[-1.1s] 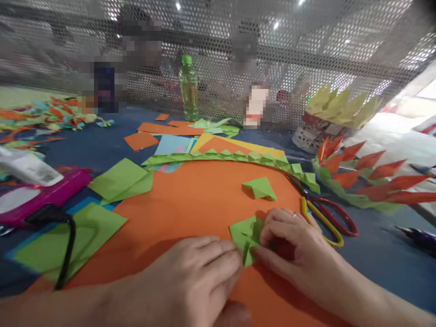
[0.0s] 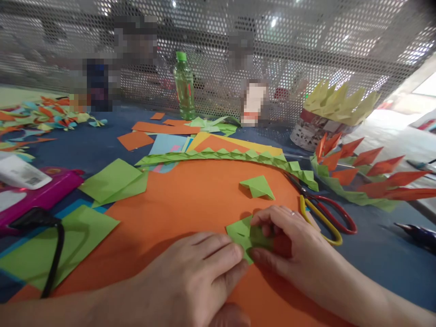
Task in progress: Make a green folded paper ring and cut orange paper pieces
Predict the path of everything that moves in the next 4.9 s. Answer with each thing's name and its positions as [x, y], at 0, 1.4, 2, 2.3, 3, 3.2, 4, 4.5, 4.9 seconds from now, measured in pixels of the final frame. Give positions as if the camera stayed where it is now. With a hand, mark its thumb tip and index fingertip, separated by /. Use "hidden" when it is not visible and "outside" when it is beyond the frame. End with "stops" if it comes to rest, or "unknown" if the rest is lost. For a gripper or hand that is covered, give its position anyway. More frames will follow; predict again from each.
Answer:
green origami paper square: [247, 238] [252, 241] [257, 247] [256, 256] [253, 262] [251, 257] [251, 256] [251, 252] [251, 252]
left hand: [264, 318]/[250, 270] [250, 316]/[242, 277] [250, 301]/[240, 266] [249, 308]/[240, 267] outside/[254, 295] [249, 308]/[255, 293] [253, 317]/[252, 291] [253, 309]/[263, 290] outside/[262, 293]
right hand: [258, 248]/[256, 232] [290, 245]/[255, 222] [286, 244]/[260, 253] [276, 263]/[262, 277] [273, 292]/[274, 286] [259, 264]/[269, 265] [260, 262]/[274, 265] [261, 261]/[273, 265] [264, 262]/[268, 255]

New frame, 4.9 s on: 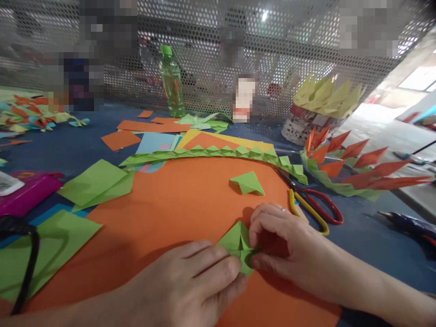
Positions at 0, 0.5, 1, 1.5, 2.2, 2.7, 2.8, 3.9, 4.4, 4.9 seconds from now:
green origami paper square: [240, 247] [241, 249] [241, 256] [242, 254] [248, 245] [247, 243] [246, 243] [240, 245] [237, 240] [238, 245]
left hand: [239, 322]/[250, 286] [243, 317]/[244, 289] [243, 320]/[235, 288] [229, 268]/[241, 264] [245, 266]/[252, 274] [238, 255]/[240, 269] [239, 253]/[240, 267] [233, 256]/[249, 240] [235, 255]/[237, 219] [213, 255]/[222, 220]
right hand: [254, 256]/[257, 249] [265, 273]/[258, 252] [257, 246]/[248, 251] [259, 253]/[251, 251] [266, 250]/[262, 261] [262, 254]/[260, 262] [262, 254]/[260, 263] [255, 259]/[257, 253] stops

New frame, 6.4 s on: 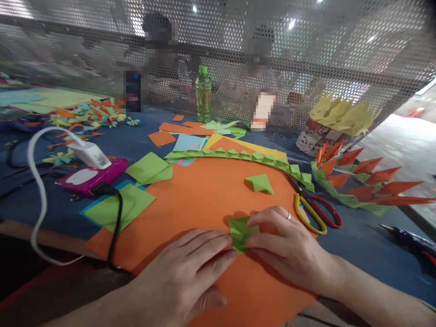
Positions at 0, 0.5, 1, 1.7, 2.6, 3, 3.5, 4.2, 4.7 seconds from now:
left hand: [232, 293]/[238, 257] [232, 295]/[239, 255] [234, 296]/[238, 256] [234, 297]/[245, 251] [246, 304]/[246, 251] [246, 302]/[244, 252] [242, 302]/[243, 256] [249, 306]/[248, 250] [247, 324]/[252, 262]
right hand: [254, 245]/[248, 247] [255, 246]/[242, 250] [258, 252]/[245, 254] [257, 251]/[244, 255] [260, 248]/[254, 256] [264, 248]/[254, 250] [266, 236]/[250, 237] [259, 247]/[252, 252] [262, 251]/[253, 251]

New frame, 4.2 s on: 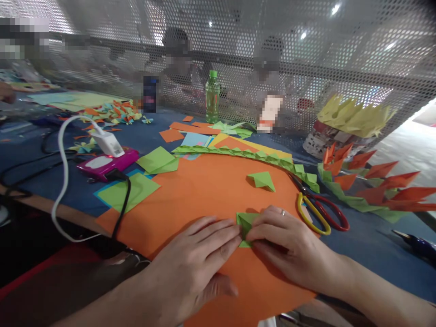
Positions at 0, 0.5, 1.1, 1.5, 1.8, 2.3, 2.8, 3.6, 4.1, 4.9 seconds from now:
left hand: [240, 294]/[244, 240] [237, 312]/[247, 253] [239, 307]/[246, 255] [239, 311]/[246, 254] [234, 311]/[247, 252] [240, 307]/[250, 250] [245, 308]/[248, 248] [252, 290]/[249, 247] [256, 293]/[254, 247] [258, 291]/[255, 254]
right hand: [255, 239]/[247, 243] [258, 244]/[249, 243] [265, 249]/[253, 244] [263, 250]/[251, 243] [263, 247]/[252, 245] [265, 246]/[252, 246] [273, 245]/[259, 244] [274, 229]/[266, 235] [263, 235]/[259, 237] [270, 236]/[268, 246]

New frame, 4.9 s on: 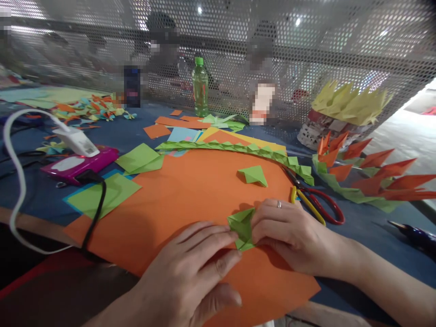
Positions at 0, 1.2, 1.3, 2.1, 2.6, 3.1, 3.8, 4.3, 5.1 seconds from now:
green origami paper square: [243, 228] [246, 227] [247, 227] [248, 230] [245, 238] [240, 241] stops
left hand: [245, 303]/[245, 257] [251, 319]/[250, 246] [250, 315]/[251, 246] [247, 308]/[246, 247] [251, 306]/[245, 244] [234, 320]/[241, 263] outside/[244, 274] outside/[241, 271] outside/[237, 271]
right hand: [262, 236]/[259, 247] [280, 243]/[259, 247] [285, 236]/[258, 239] [276, 227]/[243, 223] [259, 239]/[256, 246] [256, 250]/[244, 257] [261, 247]/[247, 260] [257, 255]/[246, 267] [262, 252]/[246, 263]

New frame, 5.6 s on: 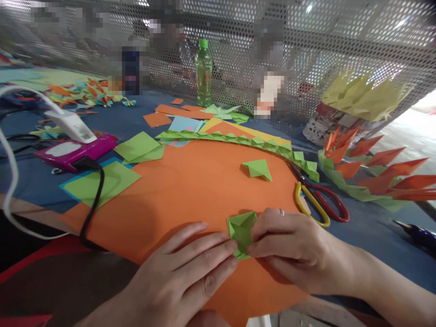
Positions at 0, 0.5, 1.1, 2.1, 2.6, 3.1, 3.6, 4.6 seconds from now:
green origami paper square: [241, 234] [242, 235] [242, 233] [243, 233] [246, 234] [243, 233] [251, 236] [244, 235]
left hand: [225, 310]/[238, 265] [226, 319]/[238, 261] [238, 313]/[243, 260] [238, 304]/[244, 257] [236, 304]/[241, 258] [235, 307]/[243, 257] [227, 264]/[245, 232] [240, 225]/[241, 216]
right hand: [263, 251]/[249, 263] [265, 254]/[249, 262] [267, 253]/[247, 260] [273, 256]/[256, 260] [284, 241]/[258, 237] [274, 255]/[258, 256] [260, 215]/[254, 212] [249, 238]/[260, 222]

